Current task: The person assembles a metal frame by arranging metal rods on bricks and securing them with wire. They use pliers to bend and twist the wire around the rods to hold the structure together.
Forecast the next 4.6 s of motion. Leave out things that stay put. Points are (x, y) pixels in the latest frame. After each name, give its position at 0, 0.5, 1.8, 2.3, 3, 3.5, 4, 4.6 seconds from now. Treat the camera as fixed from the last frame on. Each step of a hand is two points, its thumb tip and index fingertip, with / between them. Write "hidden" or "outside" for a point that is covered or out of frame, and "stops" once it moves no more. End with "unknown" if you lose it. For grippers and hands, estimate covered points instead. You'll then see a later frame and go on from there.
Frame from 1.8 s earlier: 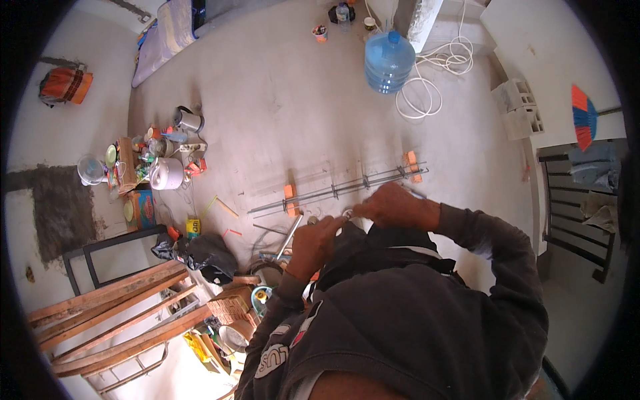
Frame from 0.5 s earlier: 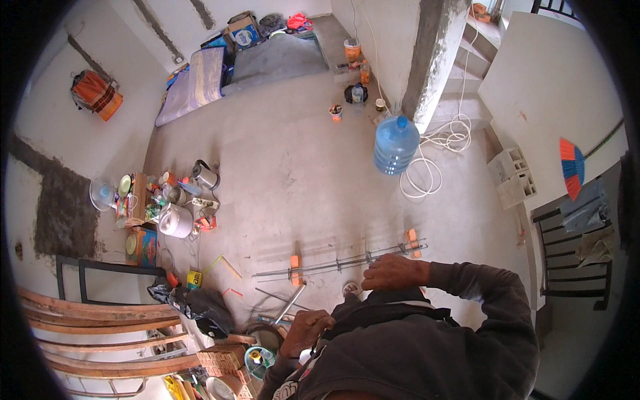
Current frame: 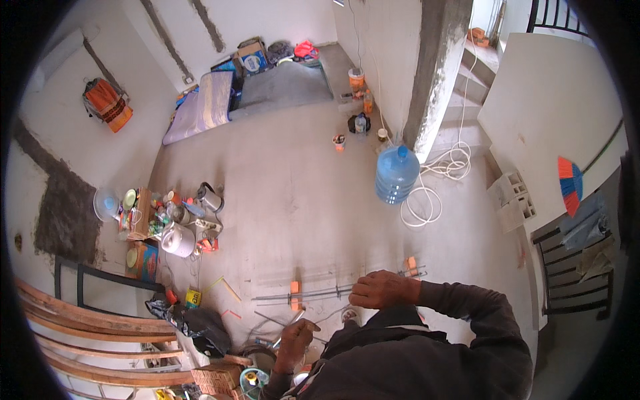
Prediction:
thin tie wire: (333, 314) (340, 314) (336, 299) (338, 290) (339, 292) (339, 293) (334, 305) (343, 293)
left hand: (312, 327)/(319, 332) (316, 334)/(321, 329) (315, 312)/(324, 321) (319, 312)/(321, 310) (317, 302)/(323, 309) (327, 302)/(330, 310) (315, 301)/(318, 310) (326, 312)/(333, 320)
right hand: (360, 301)/(359, 298) (366, 297)/(365, 294) (360, 282)/(362, 280) (357, 274)/(355, 271) (361, 283)/(363, 280) (355, 280)/(354, 276) (361, 301)/(360, 301) (359, 273)/(360, 272)

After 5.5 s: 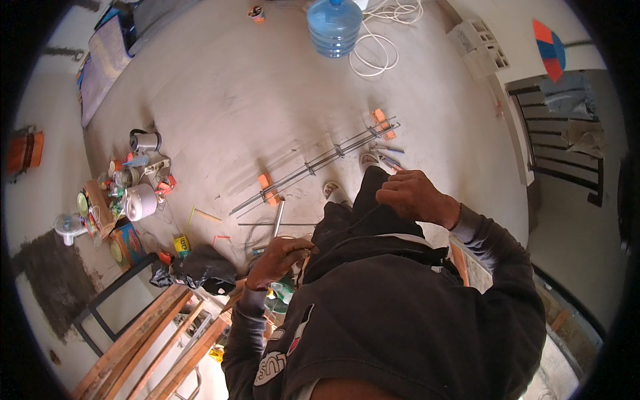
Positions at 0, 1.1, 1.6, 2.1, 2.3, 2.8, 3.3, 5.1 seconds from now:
thin tie wire: (350, 228) (411, 182) (475, 155) (526, 132) (493, 147) (431, 174) (422, 178) hidden
left hand: (306, 252)/(314, 250) (349, 198)/(362, 191) (371, 139)/(382, 135) (450, 128)/(463, 117) (413, 114)/(421, 97) (273, 194)/(273, 195) (279, 106)/(282, 107) (319, 51)/(320, 57)
right hand: (391, 202)/(389, 200) (447, 171)/(449, 166) (495, 131)/(502, 111) (527, 127)/(516, 126) (526, 136)/(520, 135) (439, 187)/(434, 185) (423, 189)/(419, 191) (273, 158)/(272, 155)

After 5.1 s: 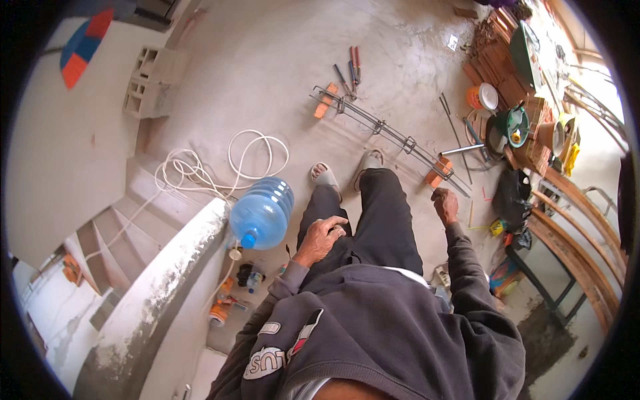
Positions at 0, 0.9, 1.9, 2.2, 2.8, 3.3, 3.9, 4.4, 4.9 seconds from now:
thin tie wire: hidden (418, 222) (362, 120) (345, 117) hidden hidden hidden hidden hidden
steel rod frame with stirrups: (390, 134) (390, 134) (391, 111) (383, 117) (379, 116) (380, 115) (382, 117) stops
left hand: (342, 230)/(344, 223) (322, 137)/(323, 134) (310, 93)/(314, 90) (313, 94)/(318, 90) (317, 95)/(317, 94) (319, 97)/(322, 97) (330, 100)/(332, 99) stops
right hand: (436, 198)/(433, 200) (418, 235)/(415, 239) (357, 131)/(357, 130) (337, 123)/(344, 120) (332, 117)/(337, 115) (331, 114)/(334, 114) stops

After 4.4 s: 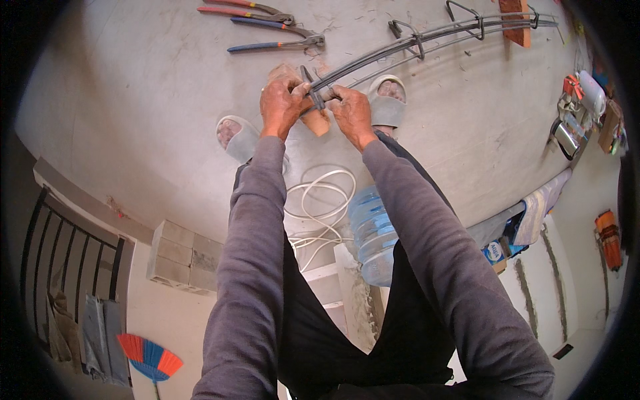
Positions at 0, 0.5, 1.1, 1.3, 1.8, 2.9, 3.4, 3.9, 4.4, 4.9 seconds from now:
thin tie wire: hidden hidden (340, 95) (340, 106) (335, 116) (390, 37) (384, 43) (383, 42) (379, 36) hidden
left hand: (307, 86)/(301, 87) (304, 88)/(303, 91) (303, 87)/(303, 91) (303, 88)/(301, 87) (314, 88)/(309, 72) (310, 87)/(304, 73) (308, 87)/(301, 75) (307, 86)/(299, 73) (310, 84)/(302, 73) (311, 82)/(304, 72)
right hand: (335, 104)/(330, 100) (329, 102)/(326, 98) (352, 108)/(354, 102) (351, 119)/(352, 117) (344, 126)/(344, 125) (420, 35)/(406, 23) (413, 28)/(408, 23) (415, 29)/(404, 23) (414, 25)/(404, 22) (415, 49)/(411, 43)

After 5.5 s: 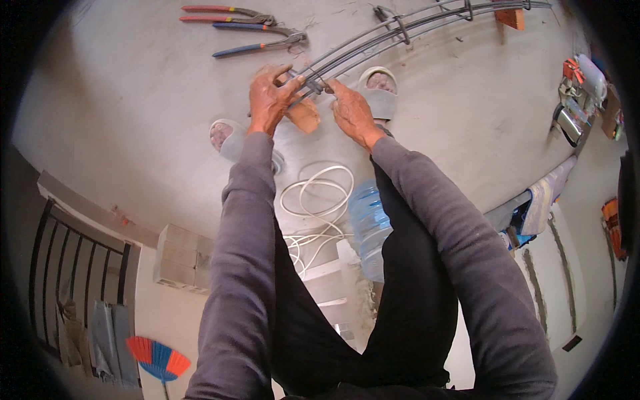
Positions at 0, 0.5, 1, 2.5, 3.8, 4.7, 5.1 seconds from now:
thin tie wire: hidden hidden hidden (404, 123) (392, 122) (416, 128) (416, 108)
left hand: (298, 82)/(289, 68) (280, 84)/(282, 73) (273, 92)/(275, 84) (269, 92)/(275, 85) (265, 84)/(267, 79) (290, 78)/(280, 93) (288, 76)/(278, 96)
right hand: (334, 102)/(328, 85) (323, 100)/(320, 90) (313, 98)/(314, 93) (310, 100)/(315, 91) (319, 93)/(312, 84) (387, 57)/(386, 56) (400, 39)/(401, 40)

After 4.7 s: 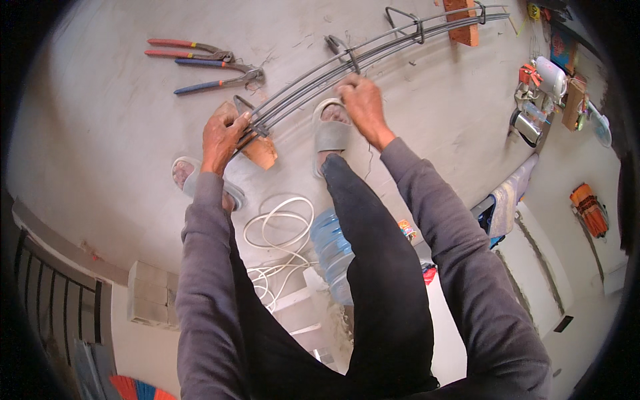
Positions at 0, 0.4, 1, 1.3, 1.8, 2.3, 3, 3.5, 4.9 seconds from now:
thin tie wire: (370, 157) (370, 137) (332, 140) (313, 142) (279, 147) (266, 138) hidden hidden (366, 157)
steel rod frame with stirrups: (361, 58) (357, 58) (357, 58) (355, 60) (356, 59) (352, 61) (351, 62) (349, 62) (342, 67)
left hand: (247, 115)/(238, 130) (245, 113)/(236, 133) (243, 116)/(241, 128) (245, 112)/(243, 122) (231, 122)/(232, 123) (235, 121)/(235, 122) (243, 113)/(243, 115) (240, 115)/(243, 109) (246, 114)/(244, 106)
right hand: (340, 90)/(339, 88) (354, 70)/(355, 70) (356, 65)/(361, 62) (344, 123)/(344, 114) (293, 158)/(291, 159) (269, 142)/(264, 148) (271, 131)/(274, 119) (263, 134)/(260, 119) (265, 123)/(258, 113)

